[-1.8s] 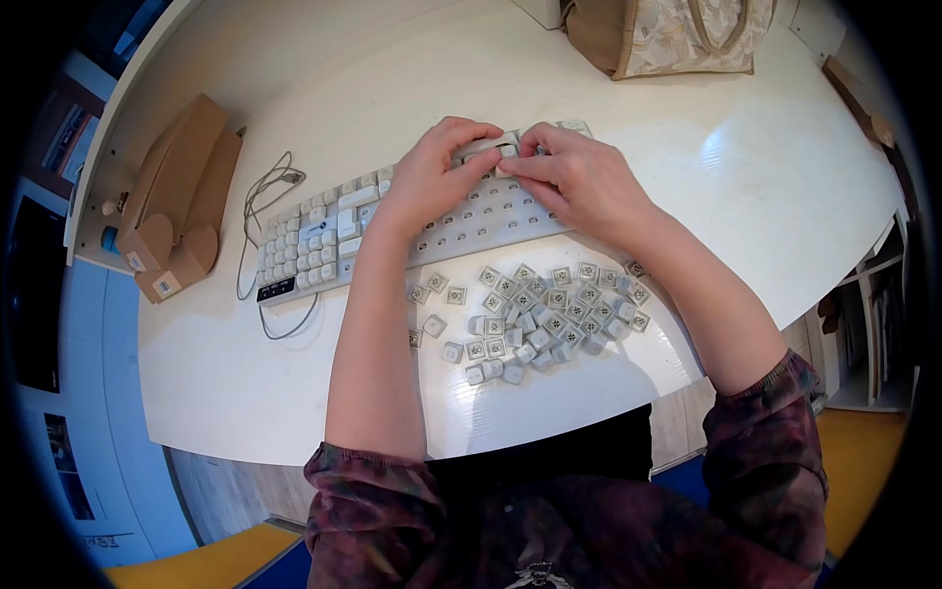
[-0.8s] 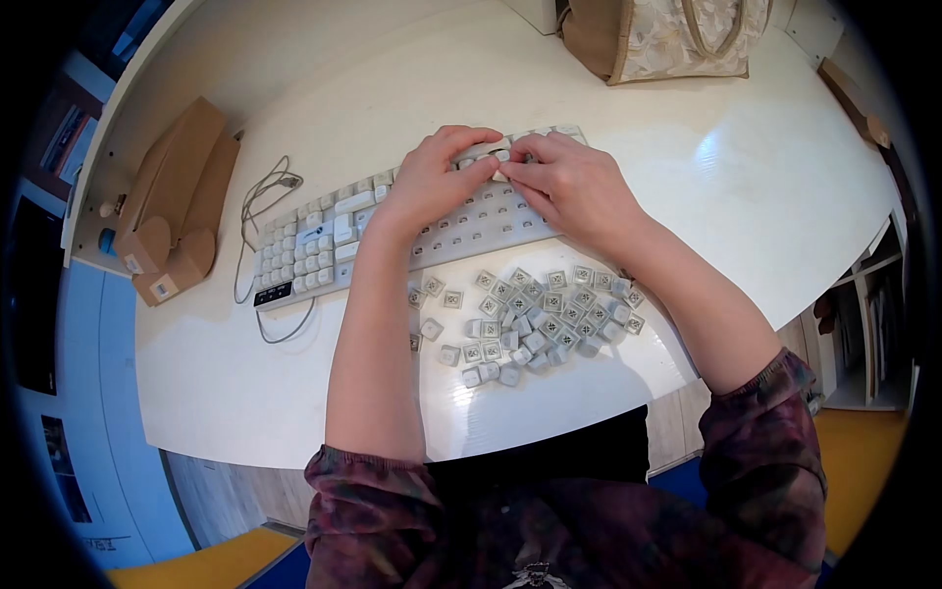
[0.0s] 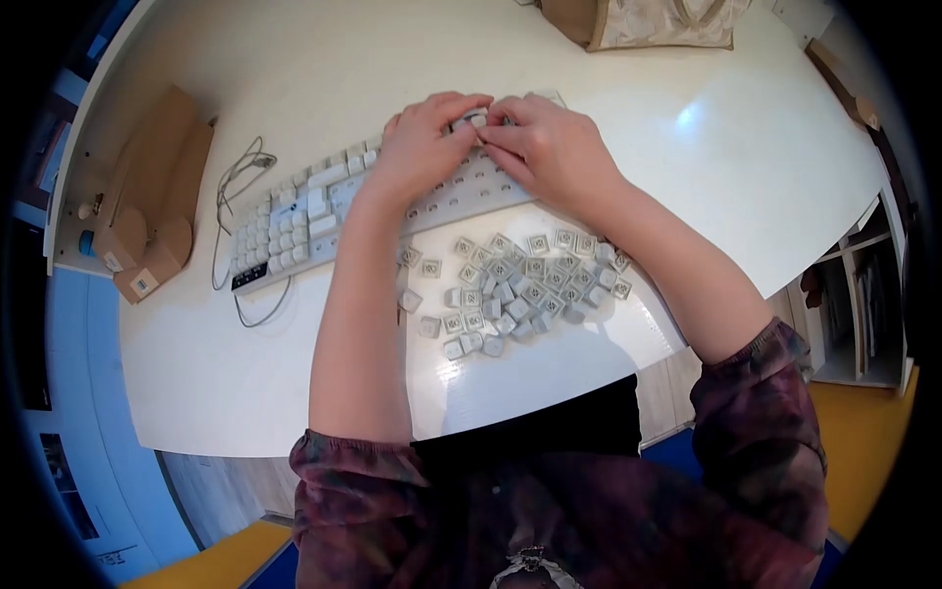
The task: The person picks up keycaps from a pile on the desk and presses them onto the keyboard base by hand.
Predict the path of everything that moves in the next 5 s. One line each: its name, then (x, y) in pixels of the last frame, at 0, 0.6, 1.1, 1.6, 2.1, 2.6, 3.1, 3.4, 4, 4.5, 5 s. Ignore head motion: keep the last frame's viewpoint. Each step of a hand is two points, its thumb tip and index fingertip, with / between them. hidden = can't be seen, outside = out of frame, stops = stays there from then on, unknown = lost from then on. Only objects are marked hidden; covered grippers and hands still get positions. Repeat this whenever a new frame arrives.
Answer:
left hand: (468, 125)/(481, 101) (475, 124)/(481, 100) (467, 124)/(477, 100) (468, 123)/(473, 94) (459, 126)/(465, 84) (463, 128)/(463, 81) (467, 127)/(465, 85) (469, 127)/(466, 88) (470, 127)/(468, 90) (466, 125)/(466, 89) (460, 120)/(460, 83)

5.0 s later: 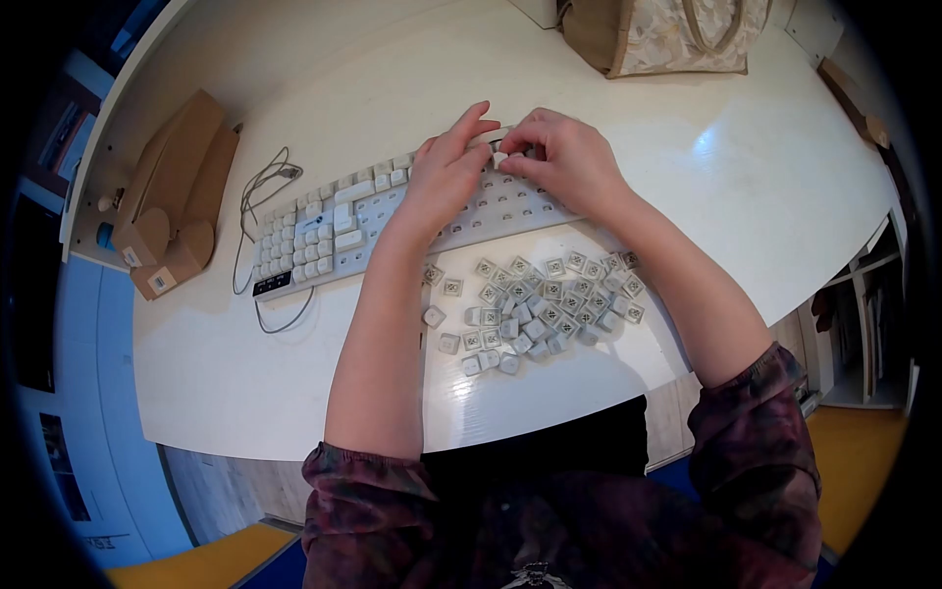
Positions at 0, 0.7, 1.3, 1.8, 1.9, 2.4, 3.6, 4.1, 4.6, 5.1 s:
white keycap: hidden hidden hidden hidden hidden hidden hidden (611, 244) (469, 179) (477, 180)
left hand: (484, 145)/(484, 108) (487, 154)/(486, 109) (488, 156)/(489, 110) (488, 161)/(494, 116) (486, 160)/(493, 114) (486, 152)/(491, 117) (614, 251)/(616, 227) (617, 242)/(620, 221) (470, 192)/(457, 183) (463, 178)/(475, 200)
right hand: (506, 165)/(510, 150) (508, 165)/(501, 158) (517, 167)/(516, 165) (517, 183)/(513, 176) (521, 179)/(514, 174) (543, 127)/(517, 119) (572, 101)/(554, 95) (575, 104)/(555, 97) (525, 155)/(502, 135) (491, 196)/(475, 164)

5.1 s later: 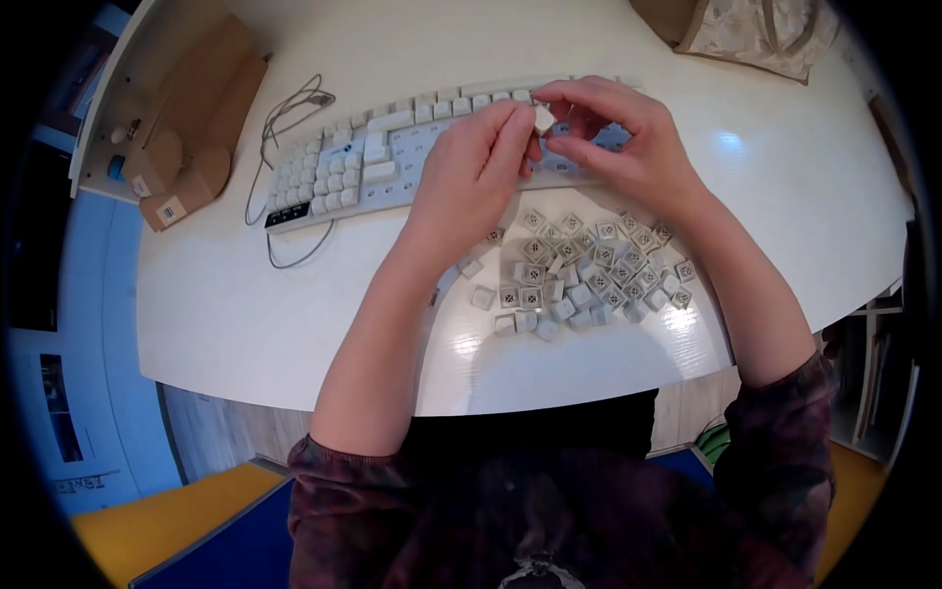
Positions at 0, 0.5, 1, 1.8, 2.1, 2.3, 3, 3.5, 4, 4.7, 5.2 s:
white keycap: (543, 119) (548, 120) (547, 118) (548, 124) (565, 88) (541, 98) (537, 106) (537, 110) (537, 110) hidden hidden
white keycap: hidden hidden hidden hidden hidden hidden hidden hidden (538, 217) (535, 114) (532, 106)
left hand: (530, 114)/(535, 143) (534, 124)/(541, 122) (533, 110)/(541, 112) (539, 120)/(540, 121) (491, 104)/(494, 88) (488, 121)/(497, 92) (515, 140)/(529, 112) (497, 128)/(507, 100) (522, 225)/(539, 197) (523, 113)/(537, 148) (523, 107)/(539, 143)
right hand: (557, 140)/(544, 102) (564, 131)/(553, 102) (561, 129)/(547, 101) (558, 137)/(553, 108) (566, 107)/(566, 84) (550, 106)/(550, 90) (552, 117)/(547, 105) (568, 112)/(552, 97) (564, 114)/(552, 102) (546, 133)/(532, 97) (550, 124)/(533, 93)

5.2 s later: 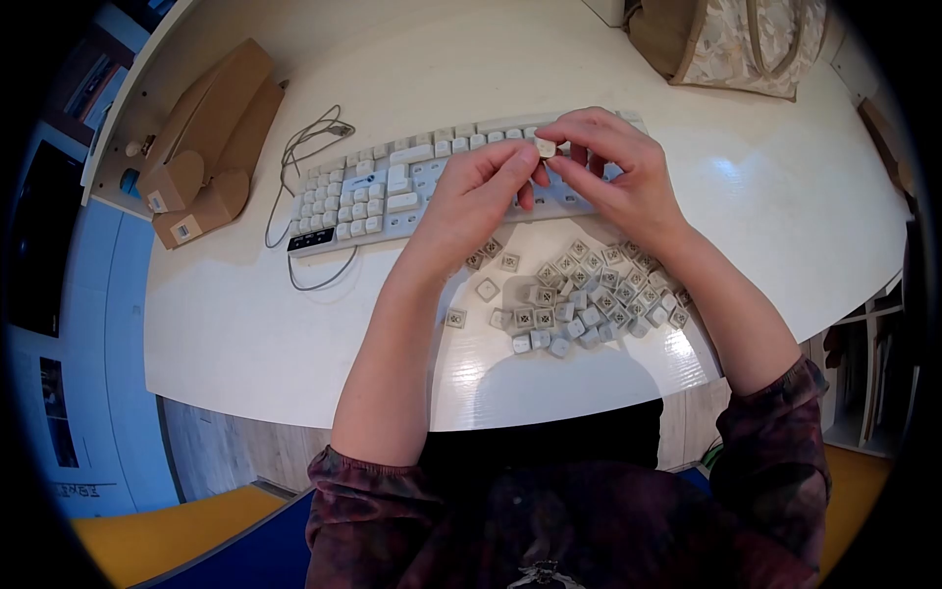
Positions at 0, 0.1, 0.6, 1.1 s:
left hand: (537, 148)/(549, 179) (536, 145)/(551, 173) (532, 144)/(553, 162) (513, 139)/(529, 154)

